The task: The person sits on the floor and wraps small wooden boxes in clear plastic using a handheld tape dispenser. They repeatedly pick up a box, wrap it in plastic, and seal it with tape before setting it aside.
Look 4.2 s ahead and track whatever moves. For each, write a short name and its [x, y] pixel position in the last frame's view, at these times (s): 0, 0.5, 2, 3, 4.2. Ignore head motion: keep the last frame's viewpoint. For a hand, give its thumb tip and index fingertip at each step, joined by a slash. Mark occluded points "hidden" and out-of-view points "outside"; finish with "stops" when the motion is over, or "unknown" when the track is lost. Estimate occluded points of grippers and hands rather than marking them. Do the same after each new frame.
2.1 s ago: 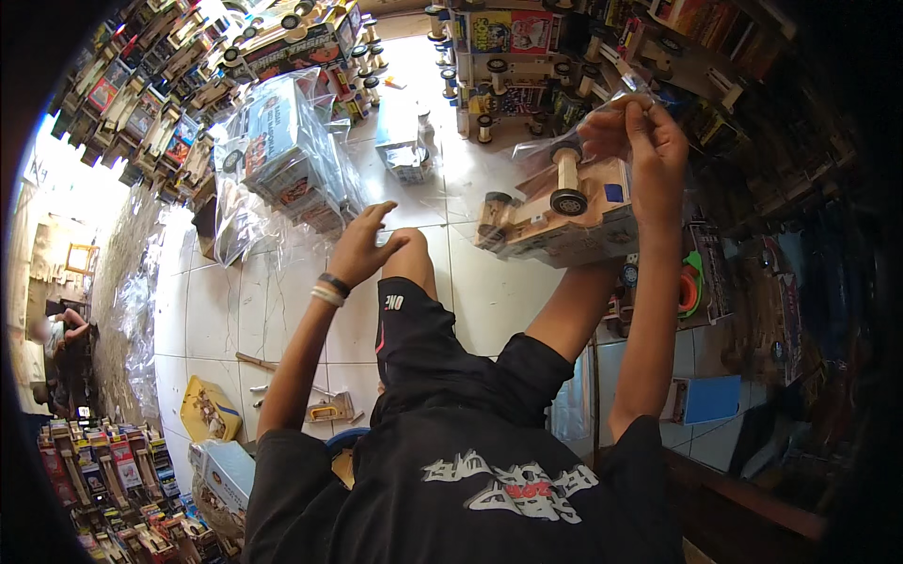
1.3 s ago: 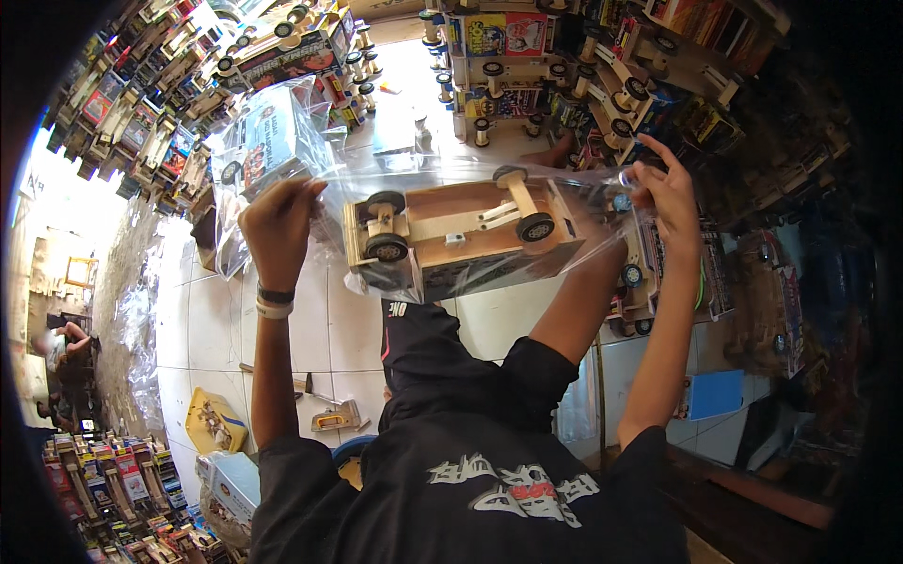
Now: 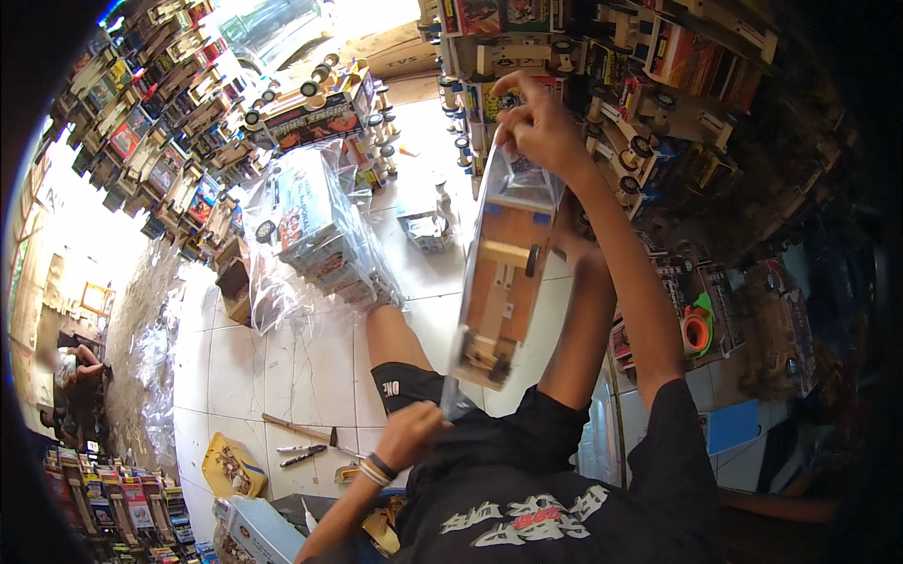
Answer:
wooden toy truck in clear plastic bag: [501, 289] [446, 318] [481, 337] [488, 338] [474, 324]
green and orange tape dispenser: [697, 326] [697, 326] [693, 328] [541, 297] [572, 270]
left hand: [449, 429]/[432, 426] [384, 279]/[372, 269] [482, 303]/[484, 289] [515, 286]/[532, 265] [452, 288]/[465, 292]
right hand: [503, 119]/[494, 97] [480, 416]/[445, 411] [708, 329]/[724, 332] [559, 309]/[535, 304] [578, 276]/[577, 266]

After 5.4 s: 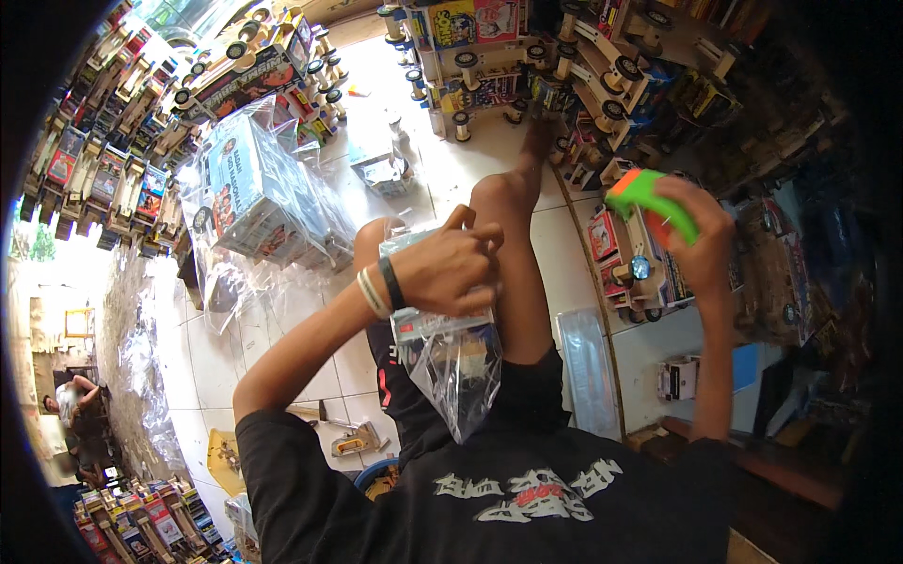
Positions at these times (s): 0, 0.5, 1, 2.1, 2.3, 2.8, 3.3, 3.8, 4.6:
wooden toy truck in clear plastic bag: [444, 331] [446, 298] [428, 293] [453, 229] [440, 266] [439, 277] [442, 274] [437, 276] [453, 268]
green and orange tape dispenser: [652, 202] [688, 254] stops
left hand: [483, 291]/[471, 284] [447, 435]/[446, 395] [503, 384]/[469, 389] [366, 330]/[369, 332] [342, 294]/[338, 304] [343, 293]/[356, 293] [349, 291]/[360, 296] [366, 272]/[336, 269] [425, 259]/[426, 265]
right hand: [680, 225]/[669, 197] [690, 245]/[715, 236] [456, 384]/[448, 348] [540, 112]/[527, 135] [523, 159]/[524, 184] [467, 229]/[475, 203] [565, 185]/[571, 178] [435, 264]/[437, 266] [477, 206]/[474, 193]

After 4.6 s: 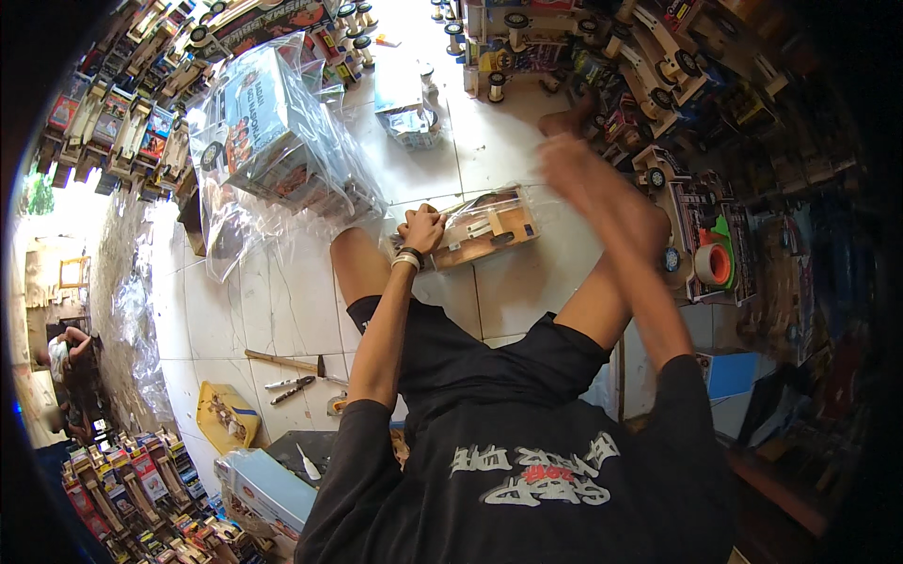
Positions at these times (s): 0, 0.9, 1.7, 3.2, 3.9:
wooden toy truck in clear plastic bag: [473, 230] [473, 223] [465, 232] [480, 227] [494, 237]
green and orange tape dispenser: [715, 258] [715, 258] [460, 173] [492, 286] [492, 290]
left hand: [445, 217]/[444, 223] [451, 230]/[452, 228] [453, 227]/[456, 224] [453, 219]/[453, 213] [451, 237]/[460, 211]
right hand: [509, 169]/[507, 156] [609, 193]/[619, 175] [467, 164]/[474, 155] [497, 311]/[498, 284] [489, 308]/[488, 283]

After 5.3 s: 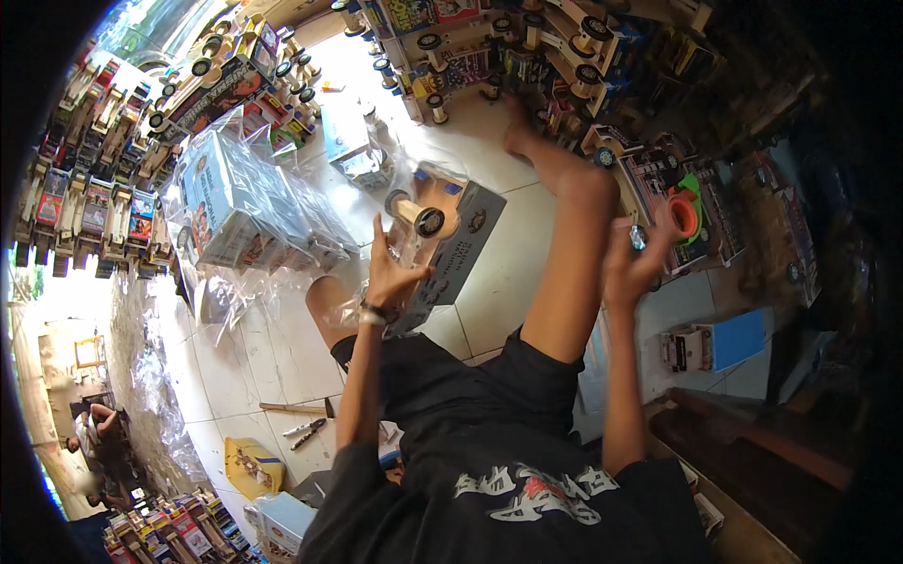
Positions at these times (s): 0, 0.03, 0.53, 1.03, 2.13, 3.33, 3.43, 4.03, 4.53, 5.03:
wooden toy truck in clear plastic bag: [444, 240] [442, 237] [451, 274] [422, 246] [469, 265] [474, 262] [490, 265] [511, 267] [494, 257] [445, 276]
green and orange tape dispenser: [683, 211] [683, 211] [683, 211] [683, 211] [683, 211] [681, 211] [683, 185] [396, 204] [595, 163] [571, 193]
left hand: [436, 268]/[382, 210] [437, 272]/[377, 213] [466, 391]/[397, 337] [460, 369]/[458, 359] [422, 291]/[429, 250] [439, 187]/[478, 210] [459, 189]/[496, 212] [495, 181]/[520, 221] [455, 170]/[490, 198] [447, 184]/[484, 151]
right hand: [620, 222]/[653, 202] [583, 227]/[619, 200] [484, 246]/[486, 202] [530, 283]/[499, 218] [415, 223]/[479, 214] [685, 210]/[693, 218] [694, 187]/[697, 188] [355, 197]/[328, 222] [618, 165]/[609, 134] [614, 182]/[596, 163]

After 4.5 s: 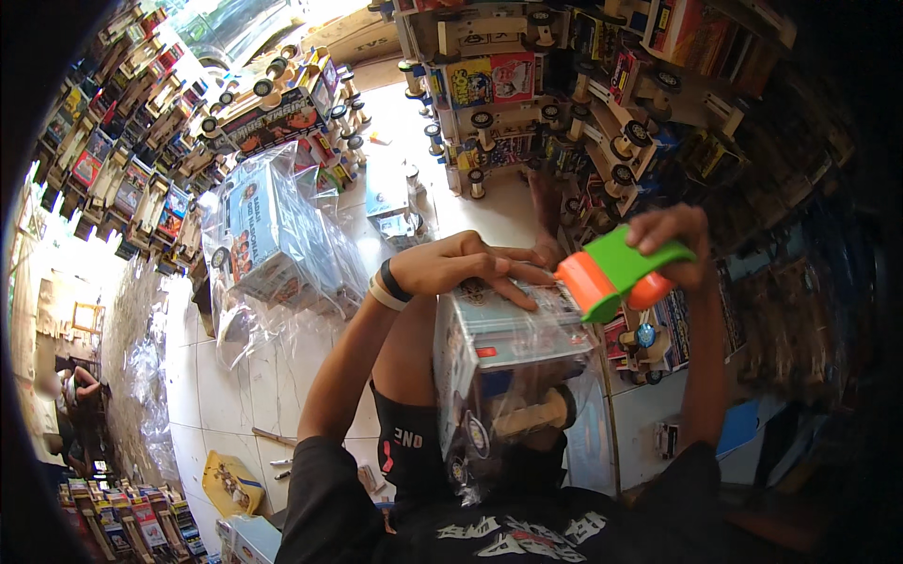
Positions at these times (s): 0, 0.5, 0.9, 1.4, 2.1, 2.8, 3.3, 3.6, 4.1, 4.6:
wooden toy truck in clear plastic bag: [515, 345] [471, 359] [455, 363] [421, 337] [448, 348] [495, 335] [462, 331] [470, 333] [439, 319] [416, 320]
green and orange tape dispenser: [618, 272] [600, 296] [586, 376] [671, 324] [670, 279] [369, 282] [537, 277] [564, 281] [588, 381] [679, 302]
left hand: [498, 267]/[521, 295] [496, 289]/[527, 257] [507, 337]/[514, 332] [453, 218]/[441, 199] [507, 405]/[450, 323] [543, 387]/[494, 325] [490, 376]/[460, 330] [527, 383]/[473, 279] [504, 348]/[503, 278] [498, 393]/[494, 354]
right hand: [639, 282]/[636, 253] [633, 292]/[620, 275] [602, 365]/[581, 358] [687, 320]/[677, 295] [682, 286]/[681, 251] [354, 264]/[349, 274] [586, 266]/[546, 247] [614, 279]/[577, 257] [603, 355]/[584, 346] [688, 309]/[694, 296]

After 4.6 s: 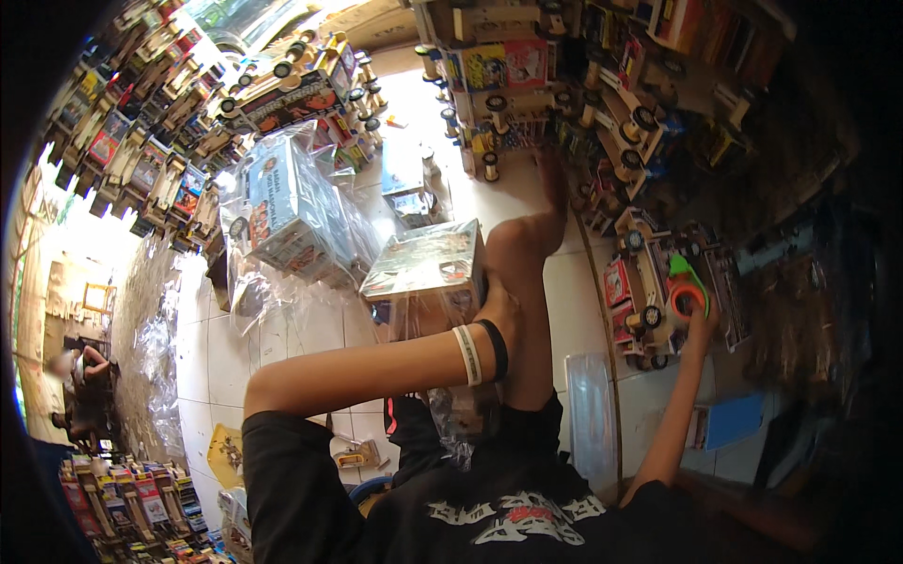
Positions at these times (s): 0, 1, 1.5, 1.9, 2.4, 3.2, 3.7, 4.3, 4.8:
wooden toy truck in clear plastic bag: [427, 289] [435, 295] [475, 304] [468, 325] [496, 329] [496, 321] [503, 323] [502, 332] [494, 328]
left hand: [505, 361]/[502, 324] [332, 315]/[360, 256] [480, 347]/[460, 327] [515, 386]/[506, 349] [519, 298]/[518, 294] [557, 313]/[569, 313] [513, 313]/[511, 302] [511, 310]/[513, 302] [504, 303]/[503, 304]
right hand: [694, 296]/[701, 284] [582, 294]/[530, 228] [525, 269]/[497, 278] [510, 271]/[482, 289] [516, 325]/[512, 294] [540, 318]/[535, 314] [533, 309]/[531, 301] [512, 312]/[518, 308] [517, 321]/[520, 312]

